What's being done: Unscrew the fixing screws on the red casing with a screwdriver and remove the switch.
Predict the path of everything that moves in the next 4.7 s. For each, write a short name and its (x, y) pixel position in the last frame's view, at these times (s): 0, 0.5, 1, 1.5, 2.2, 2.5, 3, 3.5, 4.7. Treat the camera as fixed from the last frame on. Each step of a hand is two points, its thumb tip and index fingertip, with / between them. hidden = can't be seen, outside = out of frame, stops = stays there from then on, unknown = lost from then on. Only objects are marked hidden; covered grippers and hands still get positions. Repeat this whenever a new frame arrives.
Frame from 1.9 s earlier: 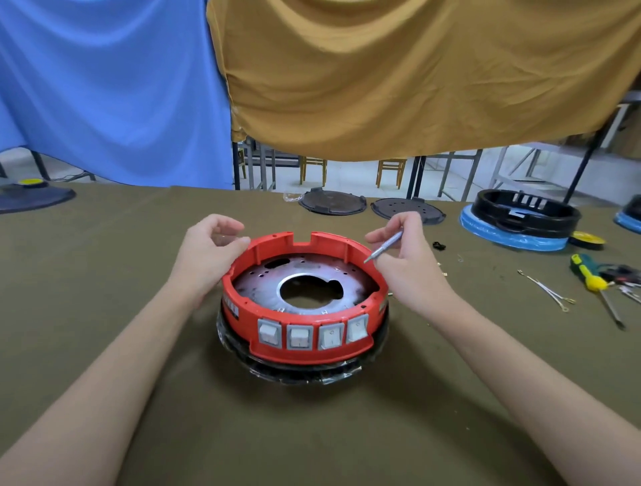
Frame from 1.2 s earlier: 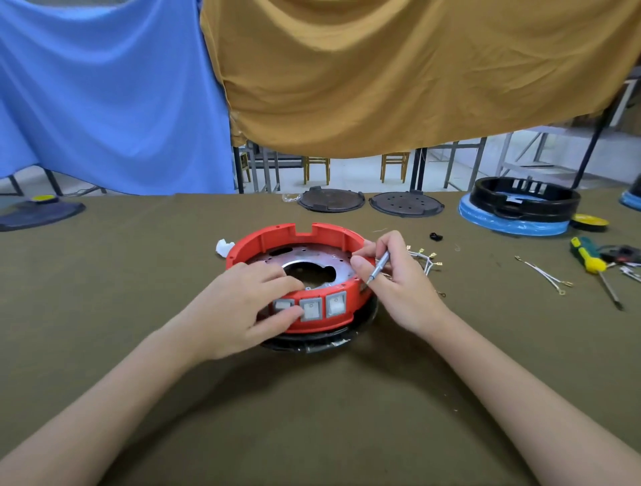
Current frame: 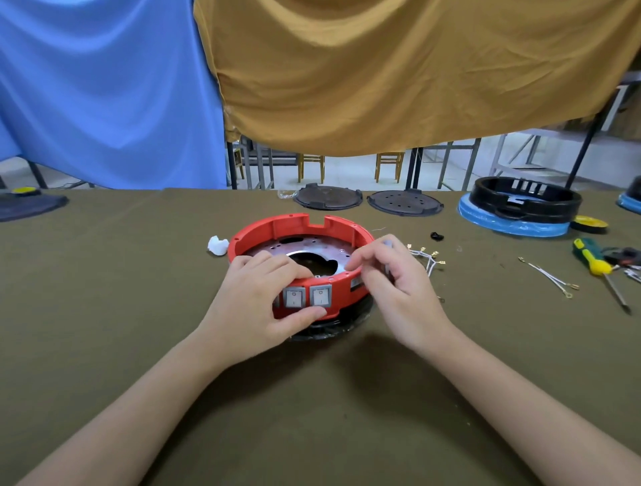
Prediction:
slim gray screwdriver: (388, 257) (365, 262) (365, 260) (365, 259) (361, 258) (347, 260) (333, 250) (330, 250) (325, 253)
left hand: (324, 307)/(310, 283) (325, 308)/(312, 287) (301, 308)/(294, 282) (299, 290)/(295, 284) (337, 305)/(326, 277) (339, 306)/(324, 279) (340, 307)/(326, 277) (338, 307)/(313, 286) (337, 307)/(310, 289)
right hand: (366, 271)/(347, 270) (325, 298)/(328, 287) (323, 290)/(325, 272) (323, 294)/(324, 275) (369, 239)/(370, 247) (349, 243)/(354, 249) (325, 233)/(324, 220) (321, 237)/(325, 222) (319, 230)/(317, 221)

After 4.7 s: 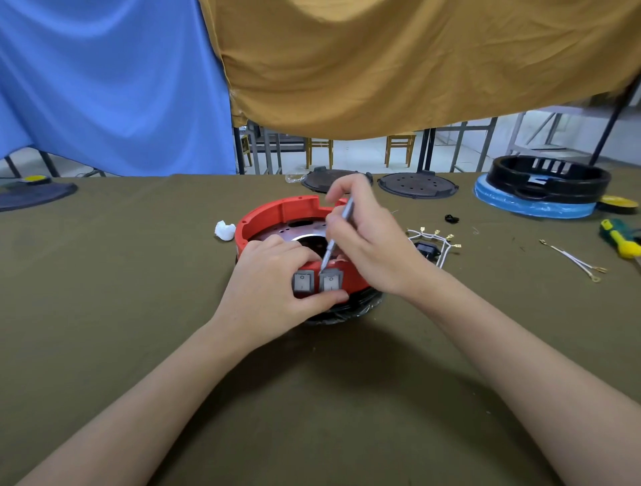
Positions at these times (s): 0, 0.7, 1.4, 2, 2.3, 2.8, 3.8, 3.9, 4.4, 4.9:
slim gray screwdriver: (337, 234) (347, 231) (348, 231) (345, 240) (350, 240) (345, 245) (310, 253) stops
left hand: (349, 290)/(321, 272) (350, 291)/(326, 268) (350, 291)/(327, 267) (346, 292)/(324, 268) (344, 290)/(324, 267) (343, 291)/(323, 266) (344, 290)/(332, 258) stops
right hand: (330, 210)/(328, 201) (331, 222)/(340, 213) (330, 218)/(342, 210) (323, 239)/(340, 229) (328, 225)/(345, 224) (322, 234)/(341, 231) (291, 228)/(298, 221) (294, 225)/(299, 218) (297, 238)/(307, 233) (299, 233)/(302, 231)

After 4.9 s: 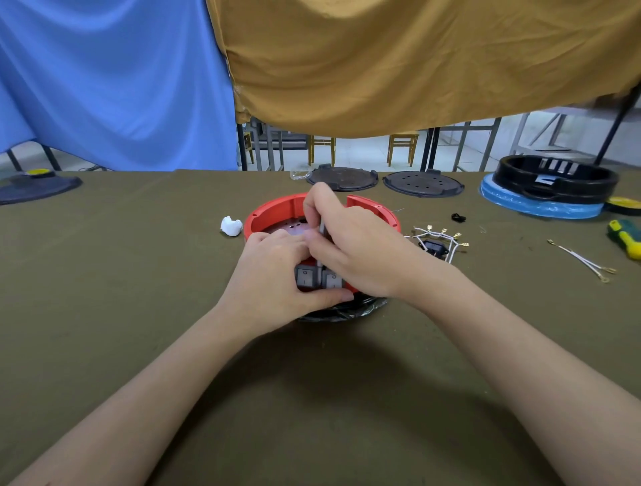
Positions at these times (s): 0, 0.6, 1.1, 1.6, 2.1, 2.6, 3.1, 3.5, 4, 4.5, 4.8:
slim gray screwdriver: (322, 246) (326, 241) (326, 243) (321, 242) (325, 245) (327, 233) (359, 235) stops
left hand: (354, 288)/(339, 256) (353, 286)/(330, 266) (353, 285)/(331, 265) (355, 287)/(344, 253) (355, 286)/(340, 259) (356, 290)/(333, 272) (341, 283)/(336, 268) (321, 276)/(339, 263) stops
right hand: (309, 228)/(312, 226) (311, 219)/(319, 212) (307, 222)/(317, 215) (312, 222)/(311, 215) (309, 221)/(314, 217) (319, 212)/(324, 208) (336, 228)/(359, 217) (337, 220)/(356, 214) (331, 228)/(351, 217) stops

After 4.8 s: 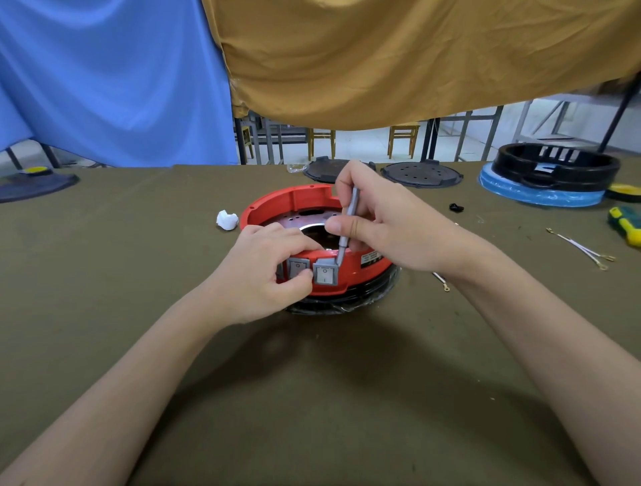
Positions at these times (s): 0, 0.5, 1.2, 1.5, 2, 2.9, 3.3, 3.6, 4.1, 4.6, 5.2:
red round casing: (319, 248) (322, 248) (316, 249) (318, 250) (317, 250) (319, 250) (319, 250) (321, 250) (273, 243) (275, 242) (281, 242)
slim gray screwdriver: (348, 225) (358, 207) (312, 239) (313, 231) (317, 235) (316, 240) (327, 237) (368, 195) (328, 235) (404, 208) (415, 205)
gray rocker switch: (324, 273) (324, 273) (324, 273) (324, 273) (324, 273) (330, 276) (332, 282) (333, 276) (315, 252) (389, 230) (415, 249)
left hand: (314, 268)/(329, 258) (312, 269)/(327, 260) (336, 286)/(336, 250) (340, 286)/(337, 250) (339, 286)/(334, 257) (344, 286)/(337, 254) (343, 294)/(335, 252) (345, 291)/(330, 264) (325, 267)/(301, 248) (297, 260)/(298, 244) (314, 273)/(304, 240)
right hand: (326, 219)/(347, 209) (340, 188)/(363, 185) (294, 217)/(299, 211) (303, 217)/(301, 208) (301, 218)/(309, 210) (301, 226)/(307, 222) (309, 219)/(321, 214) (358, 181)/(352, 167) (299, 256)/(318, 235) (386, 224)/(390, 227) (400, 167)/(383, 191)

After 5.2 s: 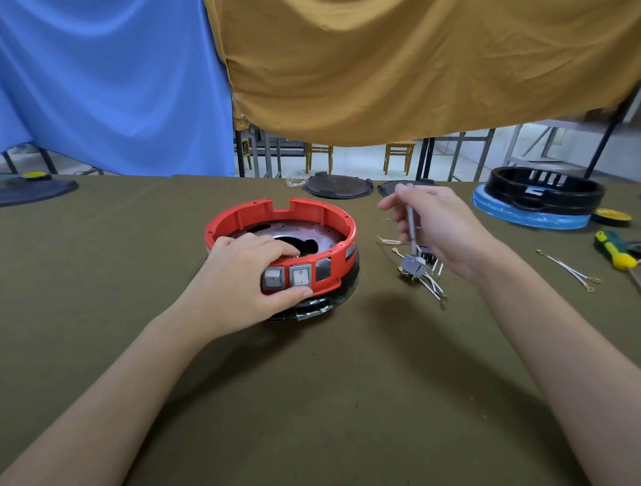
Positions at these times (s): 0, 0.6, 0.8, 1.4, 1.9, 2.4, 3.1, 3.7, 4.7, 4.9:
red round casing: (282, 257) (290, 260) (291, 261) (306, 266) stops
slim gray screwdriver: (412, 224) (340, 232) (342, 228) (349, 225) (341, 236) (342, 236) (338, 239) stops
left hand: (314, 289)/(304, 255) (317, 288)/(308, 265) (317, 287)/(309, 265) (328, 296)/(320, 271) (329, 297)/(321, 270) (330, 297)/(321, 270) (334, 296)/(321, 271) (331, 297)/(319, 270) (331, 300)/(321, 268) (327, 304)/(318, 268)
right hand: (398, 188)/(381, 210) (329, 220)/(332, 230) (330, 217)/(333, 226) (335, 207)/(345, 225) (325, 224)/(334, 239) (331, 220)/(332, 239) (327, 226)/(327, 244) (320, 232)/(323, 247) (322, 224)/(324, 252) (324, 222)/(326, 245)

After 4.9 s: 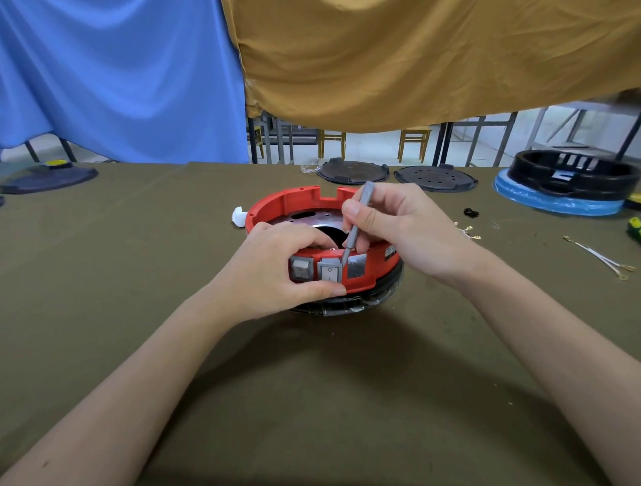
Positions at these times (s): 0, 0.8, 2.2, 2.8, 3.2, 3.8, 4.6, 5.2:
slim gray screwdriver: (357, 222) (327, 217) (327, 226) (332, 226) (318, 223) (327, 224) (364, 216) (360, 220)
left hand: (348, 287)/(338, 251) (352, 287)/(331, 261) (350, 287)/(343, 253) (352, 285)/(341, 256) (354, 285)/(340, 255) (353, 287)/(335, 261) (354, 287)/(331, 266) (351, 289)/(333, 266)
right hand: (345, 204)/(347, 227) (310, 189)/(320, 222) (308, 208)/(324, 233) (313, 211)/(325, 235) (294, 194)/(317, 228) (306, 200)/(326, 233) (351, 191)/(355, 220) (350, 193)/(350, 228)

